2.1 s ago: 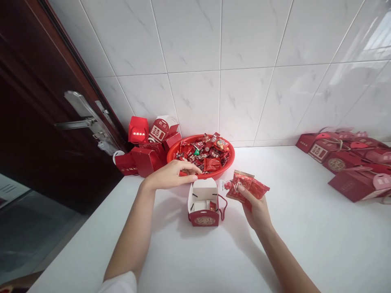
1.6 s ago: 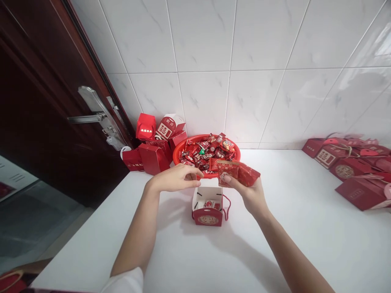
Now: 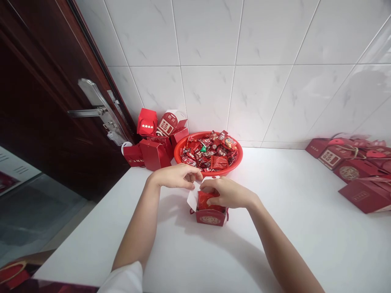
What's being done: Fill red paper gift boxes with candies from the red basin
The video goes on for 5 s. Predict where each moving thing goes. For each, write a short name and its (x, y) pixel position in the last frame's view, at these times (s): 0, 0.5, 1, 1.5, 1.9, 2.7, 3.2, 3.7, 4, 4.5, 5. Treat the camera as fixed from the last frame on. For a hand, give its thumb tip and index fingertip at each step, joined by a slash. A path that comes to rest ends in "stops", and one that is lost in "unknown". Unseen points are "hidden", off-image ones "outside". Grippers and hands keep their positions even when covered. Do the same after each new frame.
red paper gift box: (210, 208) (210, 207) (214, 206) (214, 205) (214, 204) (220, 208) (220, 209) (222, 206) stops
left hand: (194, 188)/(200, 184) (194, 188)/(201, 184) (197, 190)/(203, 186) (212, 191)/(214, 194) (202, 190)/(196, 190) (217, 208)/(212, 203) (220, 210)/(210, 202) (221, 208)/(209, 196) (213, 211)/(208, 197) (202, 198)/(210, 193) (214, 189)/(210, 188)
right hand: (211, 201)/(204, 197) (214, 205)/(208, 217) (227, 188)/(221, 186) (222, 205)/(218, 204) (224, 201)/(223, 198) (231, 204)/(229, 195) (232, 199)/(231, 190) (240, 201)/(238, 197) (233, 205)/(232, 202) (234, 204)/(233, 204) (235, 203)/(234, 201)

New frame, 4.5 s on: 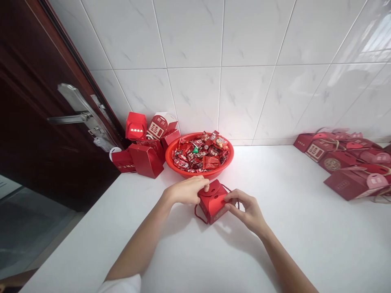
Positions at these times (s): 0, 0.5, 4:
red paper gift box: (213, 203) (212, 206) (359, 210)
red paper gift box: (136, 127) (136, 127) (127, 121)
left hand: (195, 200)/(203, 194) (206, 190)/(202, 189) (114, 107)/(117, 109)
right hand: (225, 203)/(225, 202) (226, 201)/(226, 200) (233, 207)/(229, 211)

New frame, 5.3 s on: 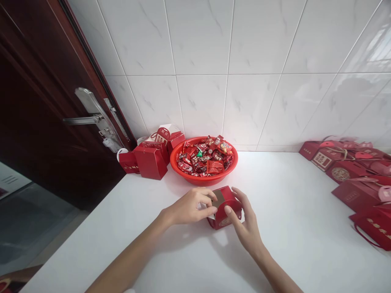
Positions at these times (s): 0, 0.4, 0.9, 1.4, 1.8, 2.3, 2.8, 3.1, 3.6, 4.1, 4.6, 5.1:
left hand: (216, 209)/(212, 218) (216, 214)/(222, 198) (221, 222)/(222, 189) (218, 222)/(221, 192) (207, 187)/(210, 179) (182, 158)/(186, 153) (190, 166)/(192, 156) (192, 161)/(192, 151) (196, 155)/(196, 148) (191, 151)/(189, 143) (189, 152)/(190, 148) (183, 143)/(185, 145)
right hand: (227, 207)/(230, 191) (231, 208)/(228, 225) (223, 216)/(221, 201) (228, 211)/(235, 197) (240, 209)/(241, 194) (246, 205)/(245, 194) (247, 205)/(245, 194) (243, 206)/(243, 194) stops

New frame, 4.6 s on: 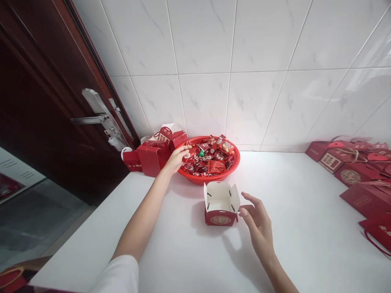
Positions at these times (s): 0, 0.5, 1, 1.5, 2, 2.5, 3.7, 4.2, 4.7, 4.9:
red and white wrapped candy: hidden hidden hidden hidden (219, 154) (230, 169) (235, 181) stops
dark red wrapped candy: hidden hidden hidden hidden (217, 161) hidden hidden (236, 191) stops
left hand: (190, 151)/(191, 148) (185, 142)/(186, 144) (188, 153)/(189, 145) (195, 145)/(197, 146) (222, 149)/(221, 150) (234, 159)/(234, 157) (207, 149)/(211, 144) (205, 144)/(208, 143) (198, 141)/(202, 144) (202, 144)/(205, 145)
right hand: (242, 206)/(242, 196) (242, 207)/(242, 196) (242, 206)/(242, 195) (245, 205)/(244, 195) (224, 164)/(228, 162) (228, 172)/(225, 168) (230, 184)/(234, 180) (233, 180)/(233, 179) stops

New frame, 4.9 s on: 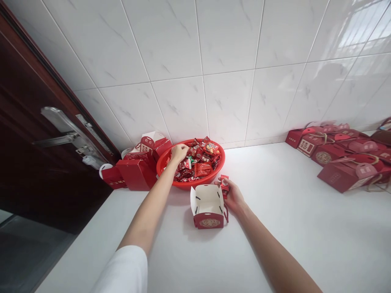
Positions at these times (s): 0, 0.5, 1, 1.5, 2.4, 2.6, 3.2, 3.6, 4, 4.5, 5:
red and white wrapped candy: (224, 182) (224, 182) (230, 185) hidden hidden hidden hidden hidden (237, 183) (233, 187) (203, 190)
dark red wrapped candy: (224, 191) (224, 191) hidden hidden hidden hidden hidden hidden hidden hidden (235, 190)
red candy packet with gold print: hidden (190, 142) (230, 171) (231, 183) (230, 184) (230, 184) (231, 182) (228, 182) (202, 201) (207, 211) (207, 211)
green wrapped candy: (190, 161) (190, 161) (190, 161) (191, 161) (193, 161) (194, 156) (208, 214) hidden hidden hidden hidden
left hand: (187, 149)/(190, 149) (192, 144)/(190, 142) (228, 169)/(228, 169) (213, 157)/(213, 162) (192, 164)/(193, 162) (197, 159)/(195, 157) (211, 186)/(211, 182) (221, 181)/(223, 175) (202, 191)/(205, 193) (221, 184)/(227, 176) (207, 179)/(216, 179)
right hand: (222, 179)/(221, 179) (225, 176)/(221, 177) (229, 174)/(229, 175) (229, 174)/(230, 177) (227, 175)/(229, 179) (226, 175)/(230, 179) (231, 173)/(232, 178) (232, 173)/(228, 182) (231, 173)/(226, 182) (238, 171)/(224, 177) (238, 170)/(228, 174)

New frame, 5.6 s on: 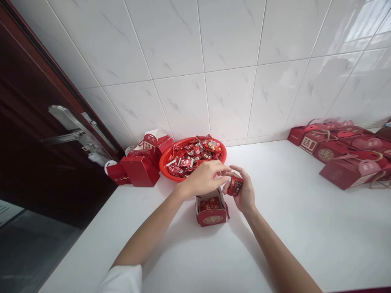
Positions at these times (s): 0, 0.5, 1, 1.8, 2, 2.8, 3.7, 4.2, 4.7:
dark red wrapped candy: (234, 186) (212, 180) (215, 201) hidden hidden hidden hidden hidden hidden
left hand: (229, 177)/(233, 176) (216, 168)/(218, 169) (199, 181)/(203, 182) (206, 192)/(204, 175) (206, 199)/(205, 178) (206, 198)/(208, 193) (199, 191)/(200, 185) (194, 195)/(201, 190) (199, 196)/(202, 188)
right hand: (240, 168)/(231, 168) (242, 167)/(231, 169) (230, 173)/(227, 173) (207, 195)/(210, 181) (208, 193)/(210, 186) (215, 184)/(217, 190) (214, 193)/(215, 186) (213, 193)/(214, 184) (217, 187)/(218, 179)

